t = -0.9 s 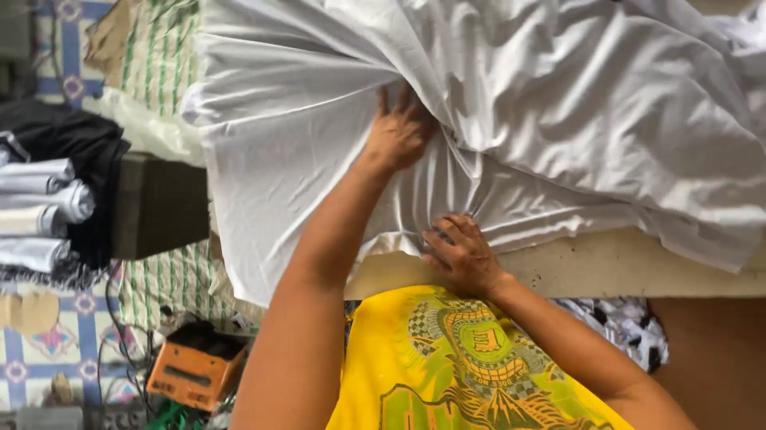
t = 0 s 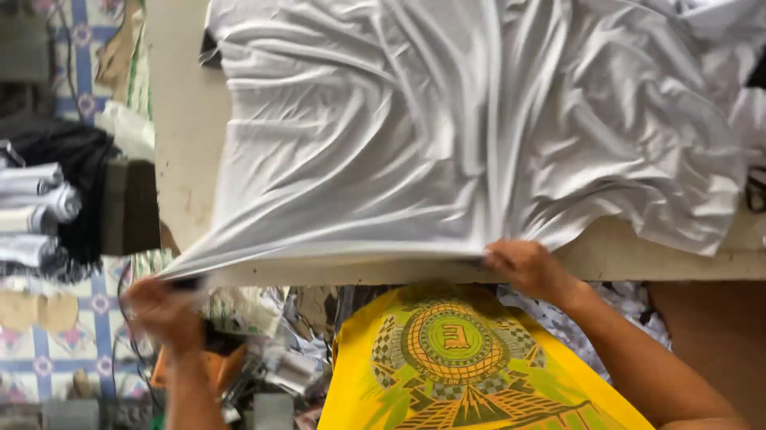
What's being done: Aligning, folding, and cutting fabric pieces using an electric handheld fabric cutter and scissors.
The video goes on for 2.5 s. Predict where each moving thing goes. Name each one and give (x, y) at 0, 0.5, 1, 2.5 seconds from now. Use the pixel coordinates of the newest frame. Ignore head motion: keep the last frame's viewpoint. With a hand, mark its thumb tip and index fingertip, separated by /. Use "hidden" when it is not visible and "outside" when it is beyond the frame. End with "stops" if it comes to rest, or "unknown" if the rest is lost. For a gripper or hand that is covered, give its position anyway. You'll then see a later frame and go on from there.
large white fabric piece: (461, 131) (387, 145) (395, 166) (336, 222)
left hand: (189, 269)/(169, 269) (288, 196)/(263, 157) (278, 172)/(263, 133) (333, 253)/(329, 240)
right hand: (492, 256)/(488, 252) (374, 238)/(369, 220) (542, 182)/(562, 163) (340, 265)/(326, 224)

